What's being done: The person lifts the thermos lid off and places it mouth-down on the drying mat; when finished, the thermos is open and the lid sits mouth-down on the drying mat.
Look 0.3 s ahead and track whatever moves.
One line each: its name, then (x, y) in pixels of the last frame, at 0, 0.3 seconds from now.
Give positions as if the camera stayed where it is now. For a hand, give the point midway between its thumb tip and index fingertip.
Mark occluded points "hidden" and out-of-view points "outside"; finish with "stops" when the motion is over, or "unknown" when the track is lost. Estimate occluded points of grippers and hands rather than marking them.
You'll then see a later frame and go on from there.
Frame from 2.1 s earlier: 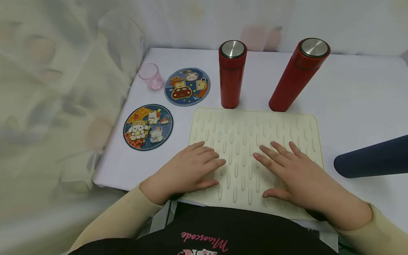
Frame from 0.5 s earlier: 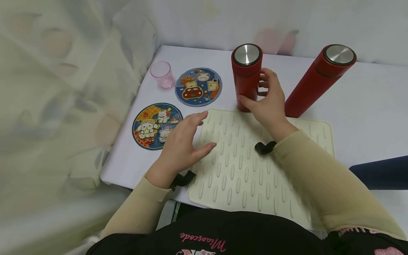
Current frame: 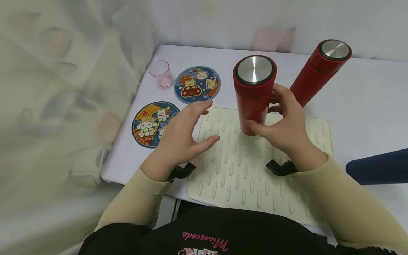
glossy red thermos: (254, 110) (253, 127)
red lid with steel top: (254, 75) (247, 97)
left hand: (211, 120) (228, 105)
right hand: (252, 102) (251, 120)

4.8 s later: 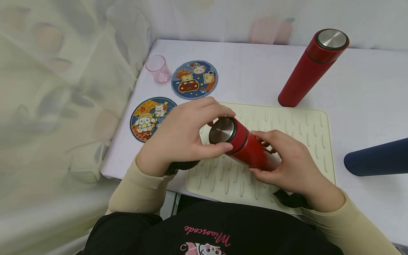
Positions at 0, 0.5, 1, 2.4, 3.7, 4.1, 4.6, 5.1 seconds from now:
glossy red thermos: (256, 153) (258, 152) (255, 153) (253, 151) (258, 80) (249, 72) (246, 74) (245, 73)
red lid with steel top: (228, 135) (231, 135) (225, 134) (218, 128) (216, 130) (219, 132) stops
left hand: (228, 132) (220, 140) (227, 129) (220, 126) (218, 129) (221, 131) stops
right hand: (248, 153) (250, 152) (247, 152) (248, 152) (258, 77) (249, 68) (246, 69) (245, 69)

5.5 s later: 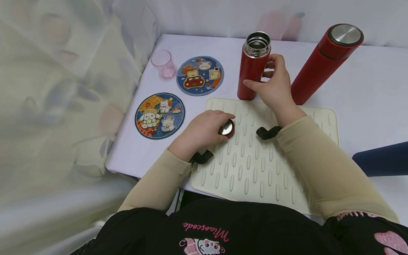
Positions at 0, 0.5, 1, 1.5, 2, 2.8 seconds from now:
matte red thermos: (317, 72) (317, 72) (317, 72) (317, 72) (320, 73) (294, 99)
red lid with steel top: (342, 40) (342, 40) (342, 40) (342, 40) (342, 40) (302, 59)
left hand: (227, 128) (227, 128) (229, 127) (242, 128) (248, 124) (256, 102)
right hand: (250, 66) (255, 72) (284, 86) (325, 79) (317, 69) (288, 93)

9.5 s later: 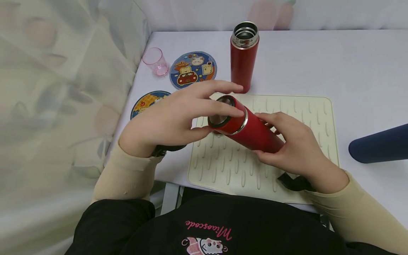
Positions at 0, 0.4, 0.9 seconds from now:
left hand: (222, 119) (225, 118) (229, 107)

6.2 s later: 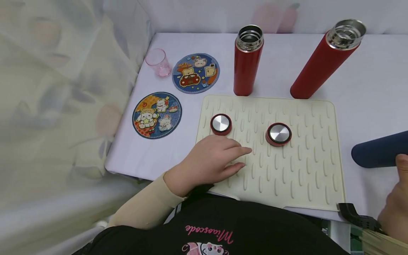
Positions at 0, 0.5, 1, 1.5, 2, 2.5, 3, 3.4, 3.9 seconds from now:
dark blue thermos: (384, 151) (385, 151) (349, 151) (293, 152) (284, 160) stops
blue lid with steel top: hidden hidden hidden (275, 132) (258, 143) (251, 143) (247, 143) (249, 143) (247, 147)
left hand: (243, 159) (238, 152) (242, 131) (264, 144) (250, 144) (249, 146) (250, 140) (247, 149) (248, 148)

